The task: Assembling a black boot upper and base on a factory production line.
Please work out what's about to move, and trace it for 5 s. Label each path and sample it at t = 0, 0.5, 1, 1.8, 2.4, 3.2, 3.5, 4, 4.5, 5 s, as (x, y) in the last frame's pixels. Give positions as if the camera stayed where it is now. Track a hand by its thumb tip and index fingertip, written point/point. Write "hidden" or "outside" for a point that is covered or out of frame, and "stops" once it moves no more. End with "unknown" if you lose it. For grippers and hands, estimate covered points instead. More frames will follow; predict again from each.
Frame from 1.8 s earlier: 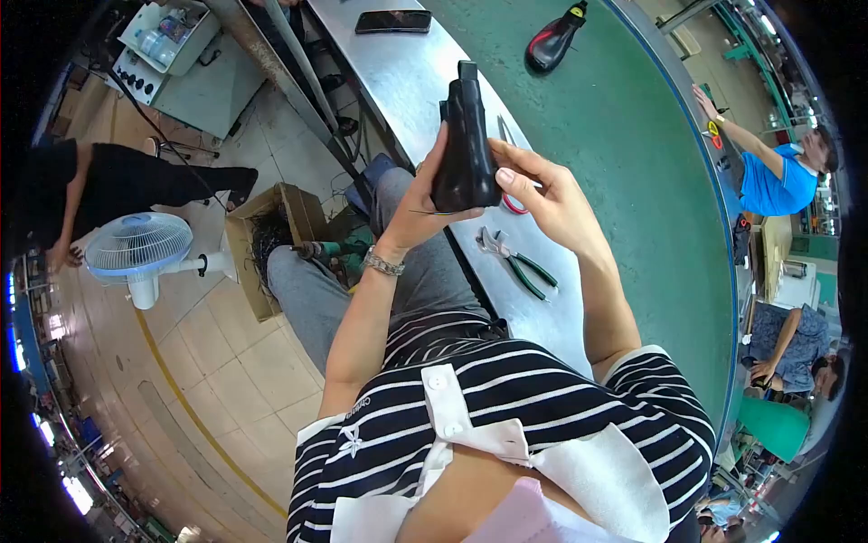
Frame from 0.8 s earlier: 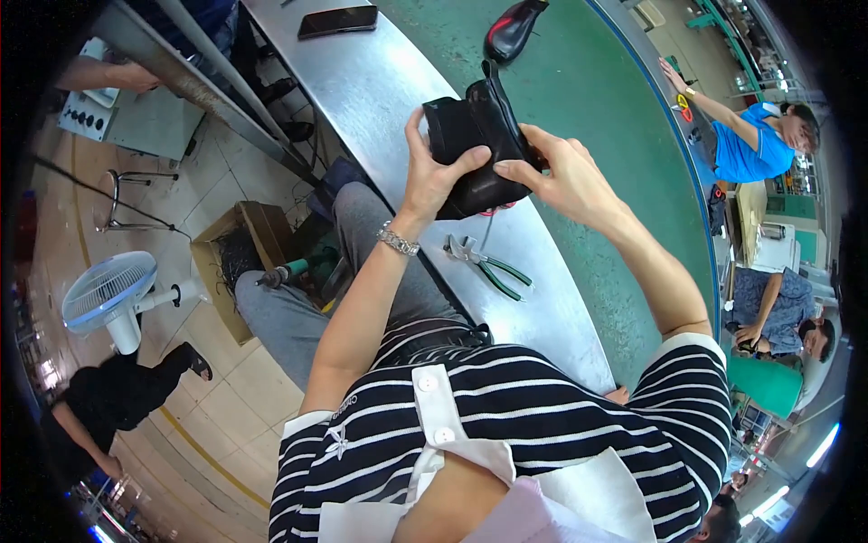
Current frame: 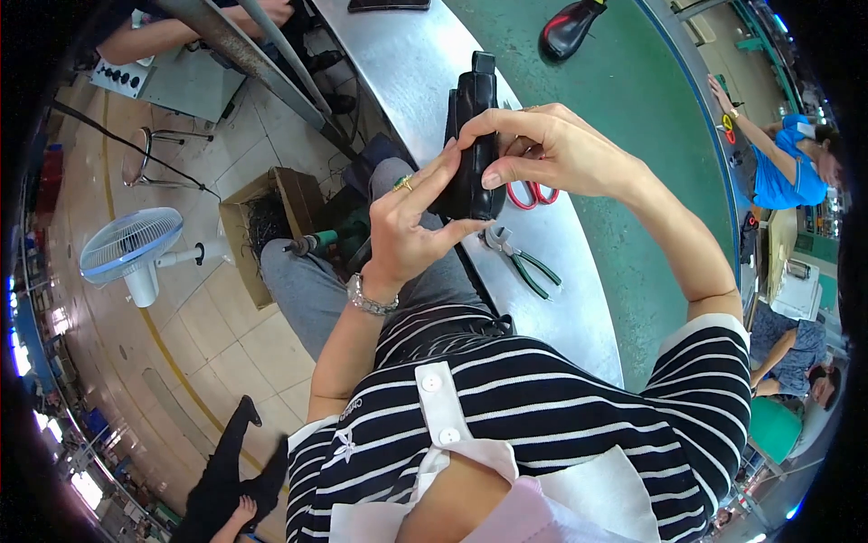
black boot with white insole: (472, 147) (476, 149) (447, 146) (485, 147) (506, 169) (524, 172) (519, 169) (517, 172) (529, 173) (361, 254)
left hand: (485, 222)/(459, 153) (485, 219)/(459, 149) (464, 213)/(425, 150) (492, 228)/(475, 141) (493, 199)/(483, 153) (526, 202)/(518, 165) (511, 237)/(516, 157) (508, 237)/(516, 164) (503, 240)/(509, 147) (341, 265)/(339, 226)
right hand: (488, 181)/(466, 141) (492, 192)/(470, 143) (483, 235)/(490, 120) (459, 206)/(511, 142) (538, 192)/(542, 153) (539, 187)/(536, 150) (537, 184)/(560, 98) (532, 184)/(538, 102) (545, 159)/(544, 108) (483, 195)/(481, 152)

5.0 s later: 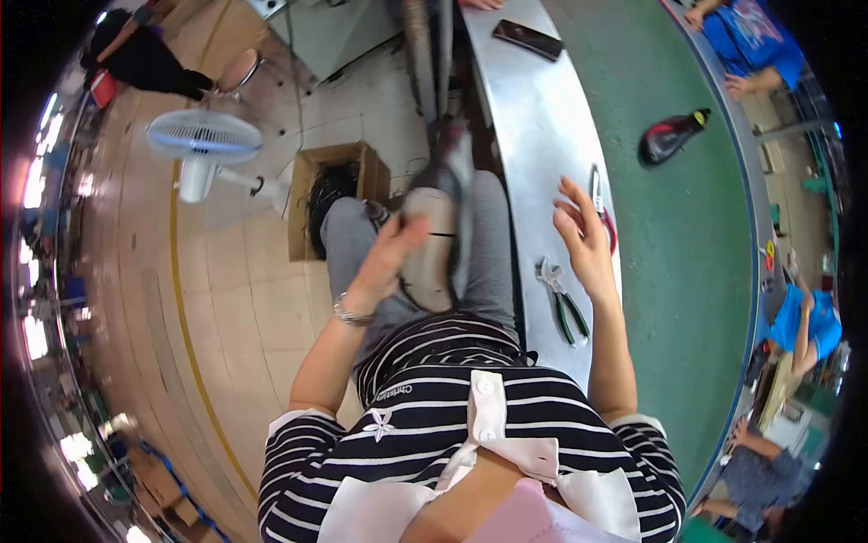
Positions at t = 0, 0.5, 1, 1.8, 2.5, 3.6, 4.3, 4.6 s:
black boot with white insole: (437, 228) (348, 268) (380, 252) (376, 248) (379, 249) (377, 252) (373, 246) (390, 165)
green-handled lasting pliers: (560, 296) (557, 287) (494, 254) (377, 205) (376, 204) (355, 194) (369, 167) (433, 172)
left hand: (420, 226)/(424, 199) (311, 231)/(341, 226) (353, 209)/(378, 214) (355, 198)/(367, 179) (357, 193)/(362, 177) (340, 216)/(345, 193) (372, 249)/(377, 225) (411, 243)/(366, 151)
right hand: (558, 220)/(566, 186) (559, 307)/(571, 281) (495, 274)/(490, 242) (386, 223)/(391, 192) (397, 223)/(385, 184) (390, 203)/(349, 164) (385, 199)/(370, 125) (412, 240)/(417, 159)

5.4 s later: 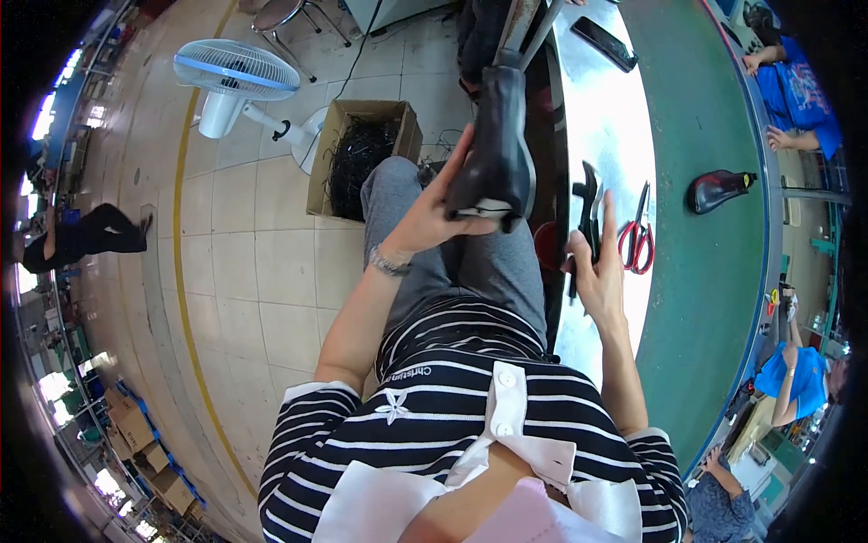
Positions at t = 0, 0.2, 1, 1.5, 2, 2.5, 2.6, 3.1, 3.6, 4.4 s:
black boot with white insole: (494, 152) (396, 201) (412, 220) (416, 215) (400, 216) (412, 221) (427, 211) (419, 215) stops
green-handled lasting pliers: (587, 220) (592, 262) (589, 292) stops
red-handled scissors: (639, 232) (639, 232) (634, 222) (631, 225) (570, 244) (497, 258) (490, 261) (448, 253) (564, 240) (617, 226)
left hand: (486, 226)/(466, 138) (394, 235)/(397, 209) (410, 202)/(415, 189) (422, 198)/(424, 187) (379, 217)/(375, 228) (398, 230)/(386, 218) (407, 218)/(395, 205) (400, 223)/(392, 202) (394, 180)/(389, 169) (397, 188)/(397, 178)
right hand: (572, 242)/(608, 200) (583, 280)/(601, 253) (628, 235)/(646, 223) (627, 240)/(639, 236) (569, 240)/(547, 243) (492, 267)/(479, 284) (491, 275)/(478, 288) (459, 234)/(457, 290) (548, 238)/(556, 249) (585, 271)/(603, 257)

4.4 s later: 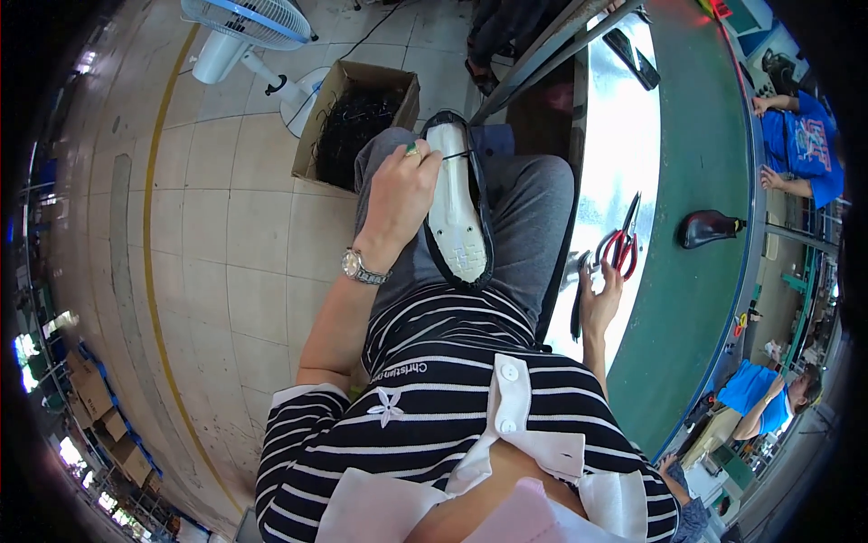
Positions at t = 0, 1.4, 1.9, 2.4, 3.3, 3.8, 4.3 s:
black boot with white insole: (457, 204) (513, 151) (513, 143) (503, 138) (513, 145) (497, 141) (503, 136)
green-handled lasting pliers: (579, 288) (575, 260) (550, 188) (553, 167) (557, 164) (568, 135) (574, 132)
left hand: (437, 167)/(439, 157) (535, 146)/(537, 123) (541, 108)/(524, 105) (543, 114)/(533, 103) (517, 174)/(534, 122) (519, 165)/(531, 122) (522, 161)/(532, 120)
right hand: (588, 274)/(605, 263) (573, 267)/(586, 236) (563, 189)/(554, 162) (558, 165)/(556, 140) (560, 188)/(570, 150) (569, 152)/(580, 111) (569, 150)/(583, 117)

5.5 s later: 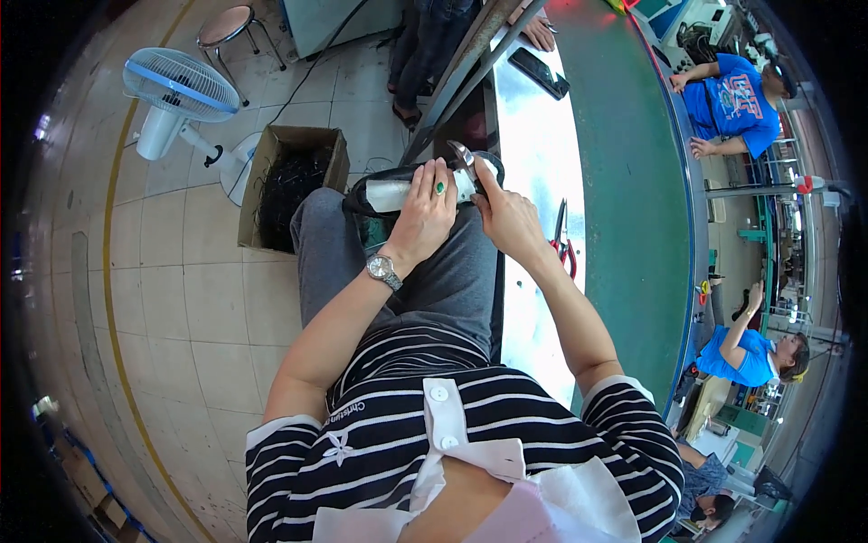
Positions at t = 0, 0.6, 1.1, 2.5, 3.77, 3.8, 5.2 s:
black boot with white insole: (423, 186) (429, 184) (438, 193) (432, 185) (425, 185) (425, 185) (378, 252)
green-handled lasting pliers: (472, 174) (473, 211) (469, 204) (454, 173) (417, 178) (417, 178) (392, 262)
left hand: (447, 201)/(449, 169) (430, 174)/(429, 150) (409, 215)/(421, 177) (424, 203)/(429, 178) (395, 215)/(376, 157) (395, 215)/(374, 157) (344, 266)/(355, 271)
right hand: (478, 197)/(481, 155) (476, 218)/(466, 191) (475, 235)/(465, 191) (460, 206)/(458, 154) (426, 209)/(426, 156) (427, 209)/(426, 156) (416, 285)/(388, 243)

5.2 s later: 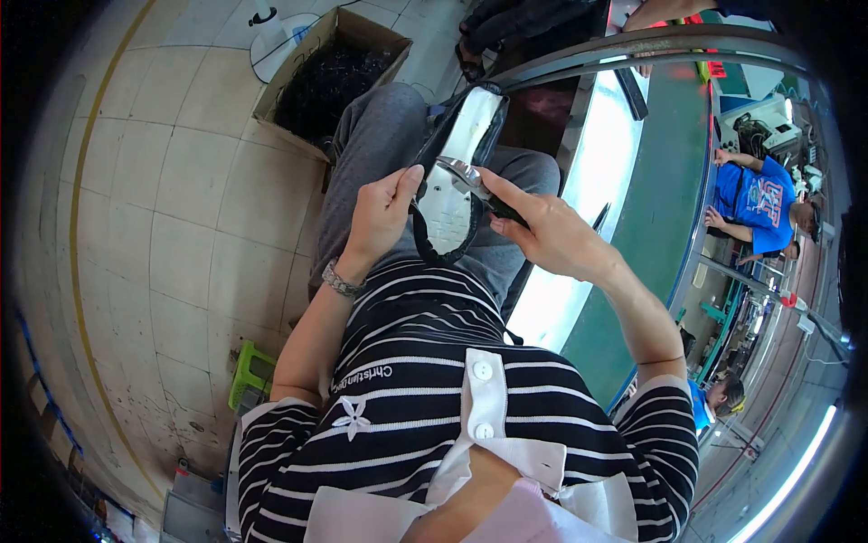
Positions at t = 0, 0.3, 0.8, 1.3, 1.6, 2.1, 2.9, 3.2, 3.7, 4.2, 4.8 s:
green-handled lasting pliers: (481, 190) (467, 186) (461, 201) (476, 181) (484, 106) (482, 127) (505, 166) (454, 215) (473, 221) (455, 171) (464, 159)
left hand: (417, 172)/(417, 183) (435, 188)/(429, 171) (420, 138)/(441, 135) (458, 145)/(450, 123) (464, 148)/(453, 116) (464, 159)/(453, 121) (420, 148)/(452, 147) (414, 162)/(446, 156) (446, 181)/(441, 149) (450, 199)/(443, 153) (449, 196)/(444, 153)
right hand: (499, 223)/(483, 170) (499, 219)/(471, 167) (491, 231)/(466, 179) (516, 208)/(482, 162) (513, 139)/(486, 87) (497, 152)/(475, 101) (524, 196)/(496, 145) (518, 221)/(447, 197) (507, 239)/(461, 200) (488, 209)/(455, 154) (485, 194)/(464, 136)

